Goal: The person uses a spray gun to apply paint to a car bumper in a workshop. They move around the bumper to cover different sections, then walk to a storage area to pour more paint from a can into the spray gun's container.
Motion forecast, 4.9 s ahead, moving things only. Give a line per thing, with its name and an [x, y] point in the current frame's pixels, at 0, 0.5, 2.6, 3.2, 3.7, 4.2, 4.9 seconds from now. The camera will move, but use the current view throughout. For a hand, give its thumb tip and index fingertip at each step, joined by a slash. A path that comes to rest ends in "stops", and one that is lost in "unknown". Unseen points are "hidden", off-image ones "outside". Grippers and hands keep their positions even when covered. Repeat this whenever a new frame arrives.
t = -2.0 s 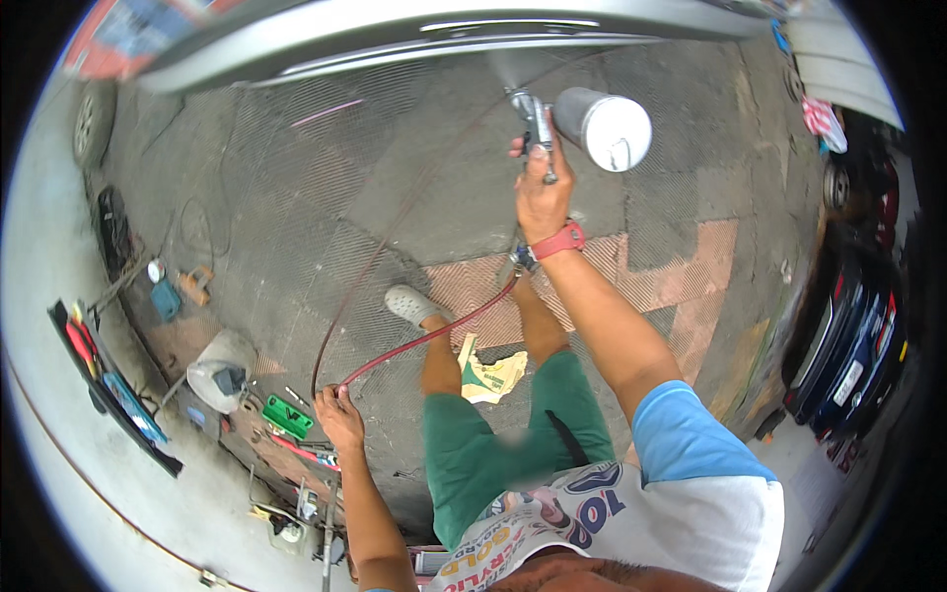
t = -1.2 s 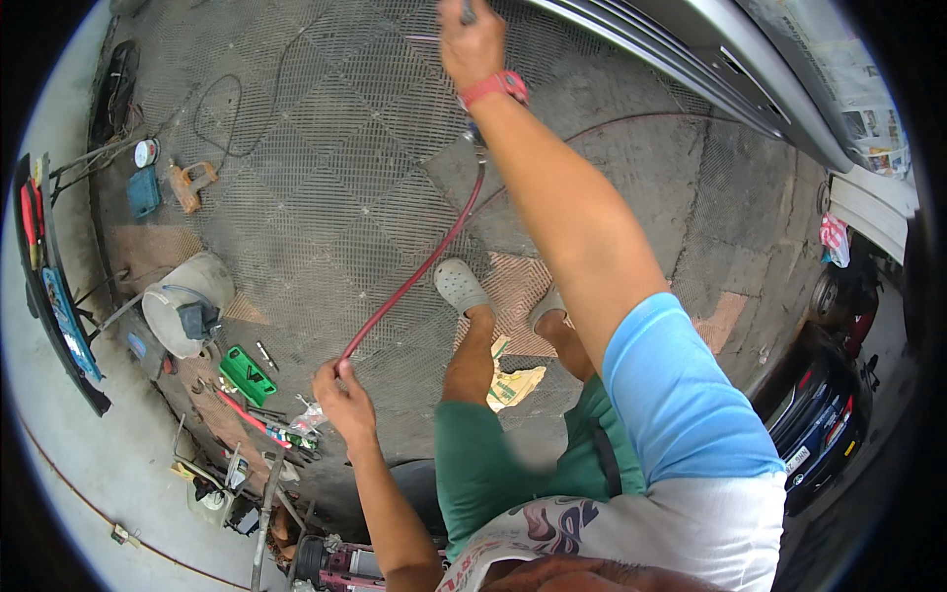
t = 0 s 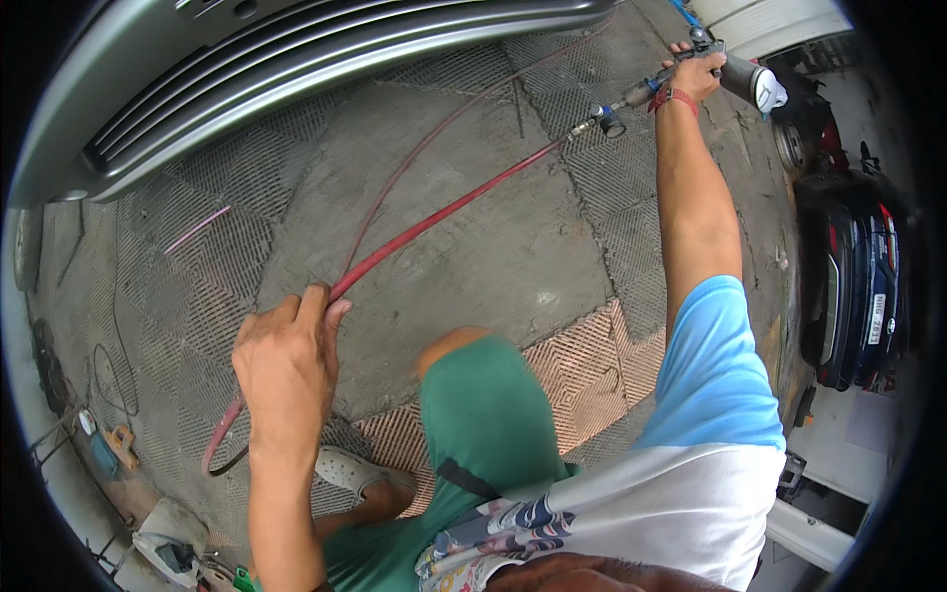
silver spray gun with paint cup: [707, 62] [371, 121] [144, 182] [120, 199] [111, 194] [402, 69] [652, 38]
red air hose: [348, 281] [205, 393] [160, 395] [109, 455] [106, 444] [166, 368] [284, 349]
left hand: [341, 310]/[317, 305] [192, 400]/[181, 402] [148, 399]/[143, 392] [103, 475]/[98, 471] [98, 463]/[92, 459] [150, 379]/[142, 375] [267, 375]/[260, 363]
right hand: [722, 57]/[698, 47] [374, 144]/[351, 123] [132, 183]/[146, 150] [119, 197]/[118, 202] [110, 203]/[112, 196] [397, 75]/[378, 84] [660, 30]/[632, 31]

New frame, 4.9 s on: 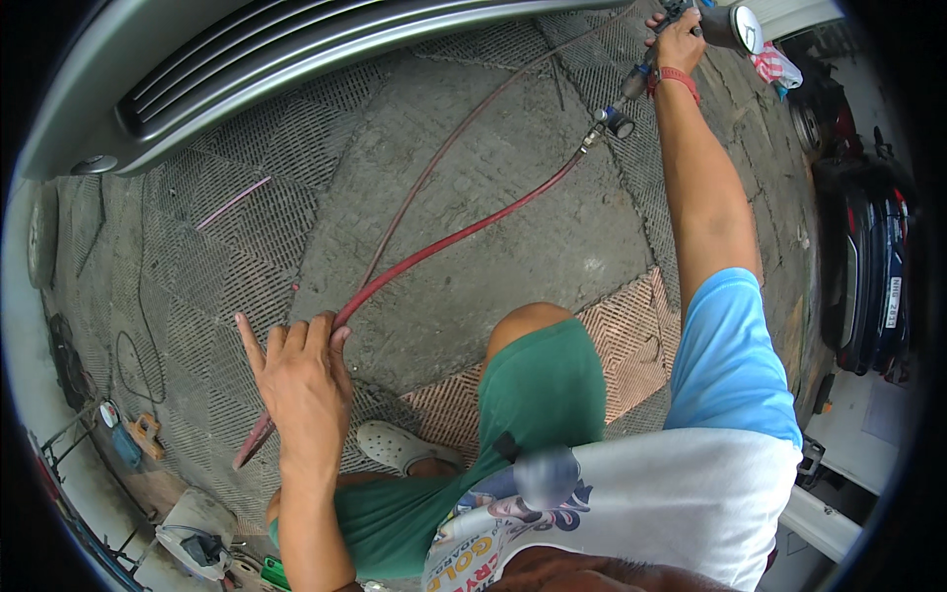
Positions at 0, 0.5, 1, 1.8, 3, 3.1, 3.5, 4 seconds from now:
silver spray gun with paint cup: [684, 16] [445, 32] [207, 120] [696, 37] [132, 220] [122, 234] [283, 166] [198, 205]
red air hose: [355, 302] [243, 334] [211, 355] [317, 273] [175, 430] [172, 436] [185, 426] [165, 409]
left hand: [335, 331]/[327, 319] [217, 345]/[212, 339] [187, 366]/[183, 361] [297, 301]/[287, 294] [164, 446]/[162, 443] [161, 447]/[159, 445] [179, 437]/[174, 435] [152, 424]/[147, 422]
right hand: [691, 9]/[665, 9] [442, 38]/[420, 36] [199, 107]/[198, 106] [713, 40]/[683, 24] [124, 235]/[131, 196] [121, 240]/[127, 207] [271, 180]/[271, 176] [206, 208]/[197, 222]

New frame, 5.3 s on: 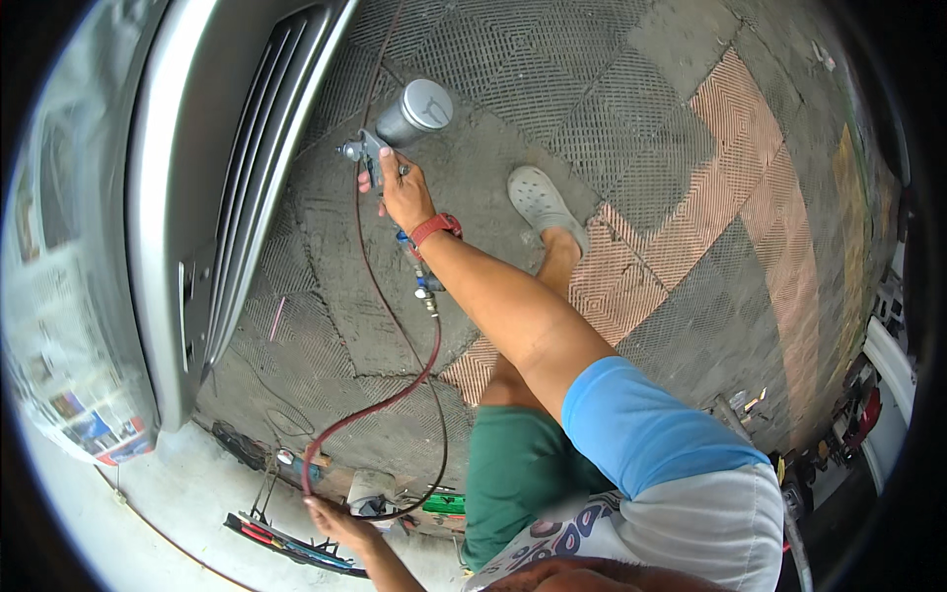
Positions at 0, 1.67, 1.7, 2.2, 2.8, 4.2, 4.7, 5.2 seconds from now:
silver spray gun with paint cup: [379, 145] hidden hidden hidden hidden hidden outside hidden
red air hose: [311, 456] [681, 255] [679, 259] [783, 356] [792, 80] outside outside outside
left hand: [304, 501]/[323, 489] [692, 296]/[697, 312] [694, 304]/[699, 318] [809, 378]/[812, 375] [826, 114]/[824, 135] outside outside/[526, 7] outside/[529, 2]

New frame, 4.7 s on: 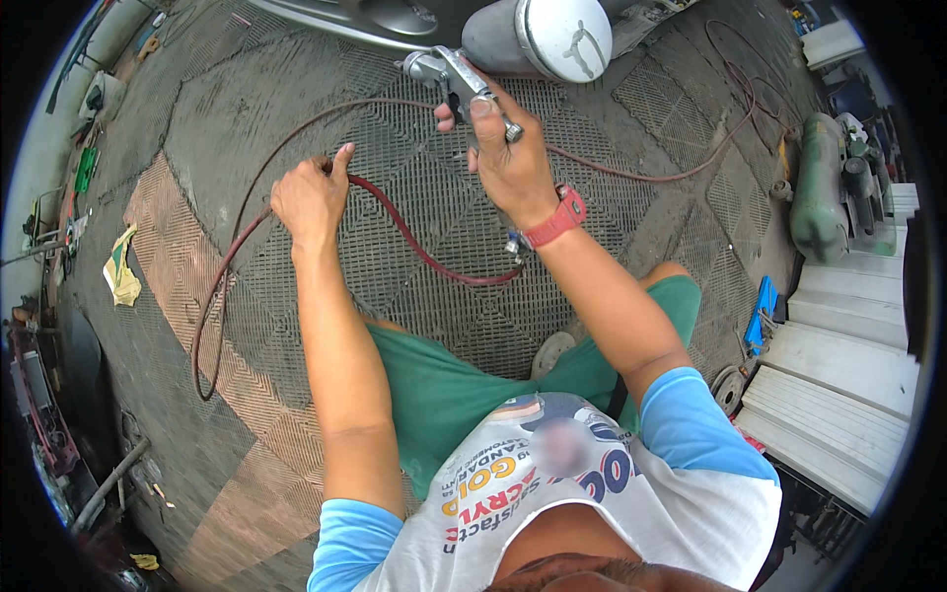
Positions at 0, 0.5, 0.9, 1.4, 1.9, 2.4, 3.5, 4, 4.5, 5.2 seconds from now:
silver spray gun with paint cup: [473, 77] [677, 113] [439, 83] [570, 52] outside [749, 7] [545, 82] [585, 98] [476, 110] [400, 109]
red air hose: [365, 185] [347, 151] [265, 180] [311, 188] [323, 175] [380, 168] [350, 184] [330, 178] [315, 203] [264, 219]
left hand: [349, 147]/[323, 168] [326, 140]/[300, 155] [234, 167]/[226, 185] [276, 156]/[263, 172] [289, 143]/[278, 162] [363, 145]/[341, 157] [329, 155]/[306, 166] [308, 152]/[290, 167] [290, 168]/[270, 182] [243, 209]/[226, 218]
right hand: [479, 101]/[467, 64] [680, 118]/[649, 96] [432, 101]/[427, 76] [593, 65]/[554, 51] outside [783, 9]/outside [543, 97]/[522, 91] [589, 103]/[568, 99] [481, 118]/[463, 118] [411, 113]/[389, 117]

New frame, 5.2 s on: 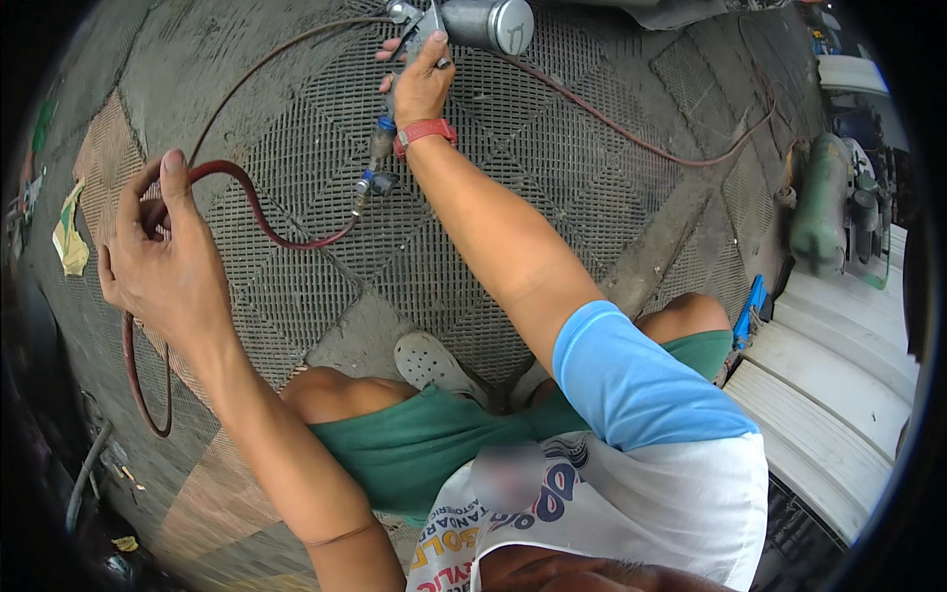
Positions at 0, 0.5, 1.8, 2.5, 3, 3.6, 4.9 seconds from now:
silver spray gun with paint cup: [431, 27] [669, 106] [736, 87] [815, 79] hidden hidden [849, 65]
red air hose: [219, 167] [345, 103] [478, 271] [619, 214] [620, 137] [515, 361] [741, 317]
left hand: [184, 152]/[160, 168] [309, 97]/[275, 113] [455, 295]/[418, 287] [616, 239]/[591, 213] [618, 175]/[580, 126] [499, 415]/[450, 423] [770, 346]/[742, 363]
right hand: [448, 32]/[411, 35] [679, 112]/[646, 88] [743, 106]/[709, 81] [824, 92]/[801, 65] unknown

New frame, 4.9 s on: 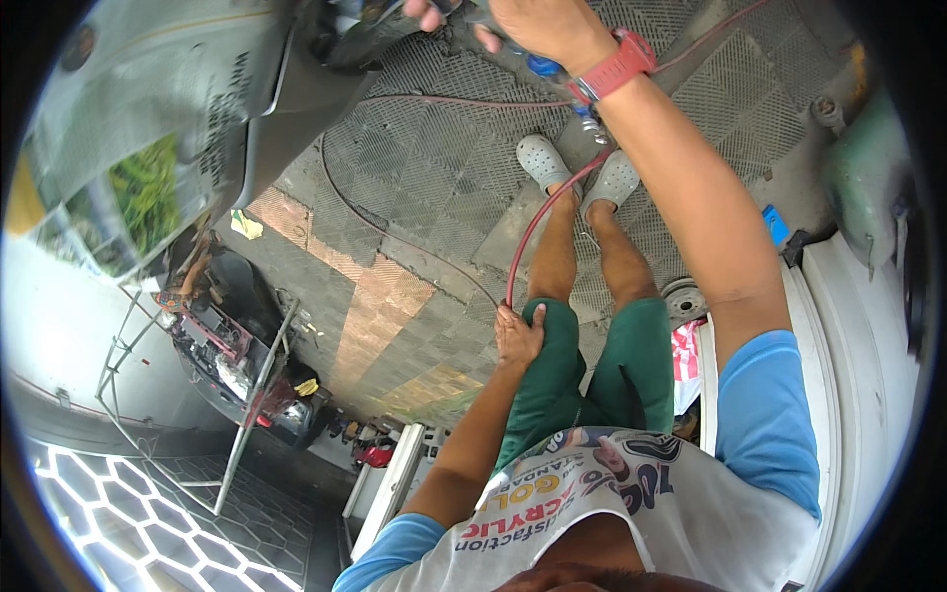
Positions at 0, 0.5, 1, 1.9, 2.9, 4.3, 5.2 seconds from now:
silver spray gun with paint cup: [466, 13] [436, 50] [430, 54] [478, 23] [319, 248] [373, 167] [354, 405]
red air hose: [512, 278] [505, 261] [502, 249] [523, 302] [547, 342] [531, 368] [422, 453]
left hand: [544, 308]/[507, 308] [530, 277]/[499, 295] [529, 268]/[491, 279] [523, 320]/[504, 324] [556, 364]/[537, 356] [537, 395]/[539, 389] [418, 440]/[411, 431]
right hand: outside [438, 55]/[428, 55] [437, 62]/[426, 59] [471, 39]/[463, 36] [312, 270]/[318, 221] [371, 192]/[382, 157] [350, 414]/[350, 387]

